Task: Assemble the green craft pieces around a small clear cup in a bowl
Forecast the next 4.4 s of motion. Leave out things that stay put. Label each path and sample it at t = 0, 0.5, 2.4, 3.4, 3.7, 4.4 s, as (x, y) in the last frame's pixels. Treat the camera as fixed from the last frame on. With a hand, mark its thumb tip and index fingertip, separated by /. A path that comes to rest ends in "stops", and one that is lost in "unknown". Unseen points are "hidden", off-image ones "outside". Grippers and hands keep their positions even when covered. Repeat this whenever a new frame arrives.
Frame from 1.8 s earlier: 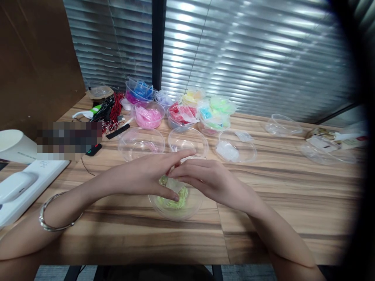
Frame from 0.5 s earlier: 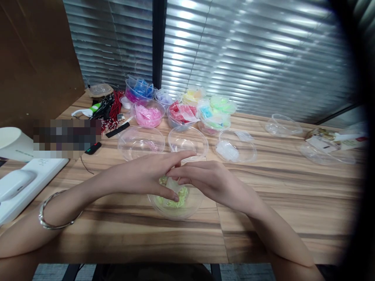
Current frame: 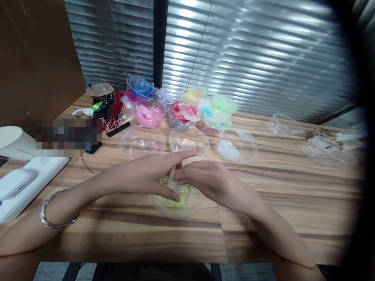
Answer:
small clear cup: (173, 181) (173, 181) (169, 172) (169, 178) (169, 181) (170, 183)
left hand: (180, 200)/(197, 153) (180, 199)/(197, 154) (170, 181)/(185, 162) unknown

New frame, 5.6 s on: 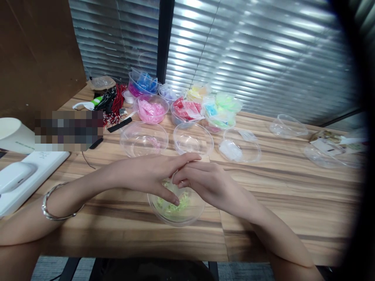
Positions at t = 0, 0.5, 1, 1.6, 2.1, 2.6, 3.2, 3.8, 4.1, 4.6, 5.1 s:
left hand: (179, 204)/(200, 157) (179, 203)/(200, 159) (180, 203)/(199, 156) (180, 204)/(199, 156) (179, 204)/(199, 155) (178, 202)/(200, 154) (179, 202)/(200, 154) (179, 203)/(200, 155) (178, 201)/(199, 155) (180, 204)/(203, 151) (186, 208)/(207, 153)
right hand: (186, 184)/(174, 186) (187, 184)/(170, 183) (186, 185)/(167, 179) (189, 185)/(166, 180) (187, 185)/(168, 182) (189, 187)/(168, 182) (188, 188)/(171, 189) (186, 186)/(168, 184) stops

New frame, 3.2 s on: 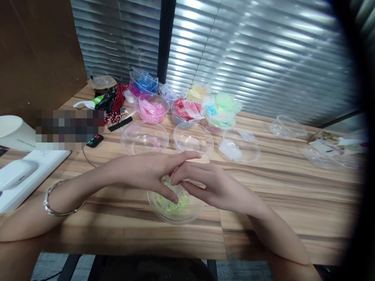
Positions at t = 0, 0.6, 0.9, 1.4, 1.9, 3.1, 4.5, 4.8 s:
small clear cup: (173, 185) (173, 184) (174, 185) (174, 184) (179, 187) (179, 187) (178, 178) (179, 163)
left hand: (179, 200)/(201, 153) (179, 201)/(200, 154) (179, 199)/(200, 154) (180, 202)/(203, 150) (186, 206)/(208, 152) (188, 205)/(208, 152) (183, 194)/(203, 158) (177, 176)/(192, 161)
right hand: (188, 186)/(171, 187) (186, 185)/(169, 182) (190, 185)/(169, 183) (190, 183)/(169, 177) (190, 186)/(169, 180) (189, 188)/(173, 184) (200, 182)/(178, 173) (197, 215)/(184, 240)

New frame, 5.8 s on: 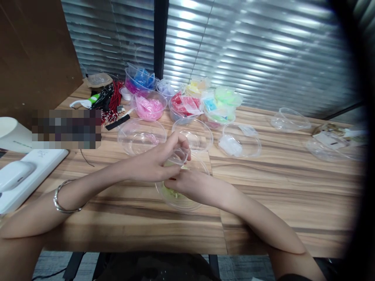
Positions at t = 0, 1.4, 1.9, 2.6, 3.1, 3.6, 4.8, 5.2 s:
small clear cup: (178, 157) (182, 161) (182, 161) (179, 158) (172, 173) (176, 177) (158, 183) (173, 195)
clear bowl of green craft pieces: (183, 183) (177, 187) (177, 187) (177, 187) (177, 187) (177, 187) (177, 187) (186, 198)
left hand: (181, 170)/(190, 155) (182, 172)/(189, 150) (180, 172)/(188, 148) (172, 164)/(183, 140) (174, 178)/(186, 163) (189, 187)/(194, 168) (165, 166)/(170, 156) (176, 178)/(180, 161)
right hand: (178, 183)/(173, 190) (198, 156)/(184, 156) (195, 160)/(182, 160) (178, 159)/(167, 162) (177, 171)/(169, 170) (181, 176)/(176, 173) (176, 196)/(173, 190) (180, 219)/(164, 198)

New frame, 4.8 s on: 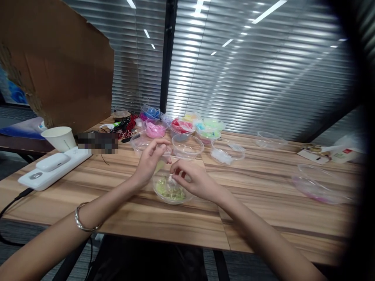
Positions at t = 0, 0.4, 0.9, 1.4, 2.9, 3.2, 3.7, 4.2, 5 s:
small clear cup: (161, 162) (172, 170) (170, 167) (168, 162) (176, 163) stops
clear bowl of green craft pieces: (174, 185) (185, 192) (186, 189) (184, 189) (181, 185) stops
pinch of green craft pieces: hidden hidden (179, 200) (174, 189) (183, 159) (180, 161) (179, 161) (179, 162) hidden
left hand: (167, 146)/(170, 144) (174, 151)/(177, 147) (175, 151)/(176, 146) (171, 160)/(170, 146) (184, 172)/(181, 153) (184, 172)/(181, 153) (183, 170)/(180, 153) stops
right hand: (175, 177)/(172, 173) (179, 208)/(165, 189) (181, 207)/(174, 208) (174, 193)/(170, 191) (184, 159)/(183, 155) (181, 162)/(180, 157) (181, 162)/(178, 158) (181, 162)/(179, 161) (182, 162)/(179, 164)

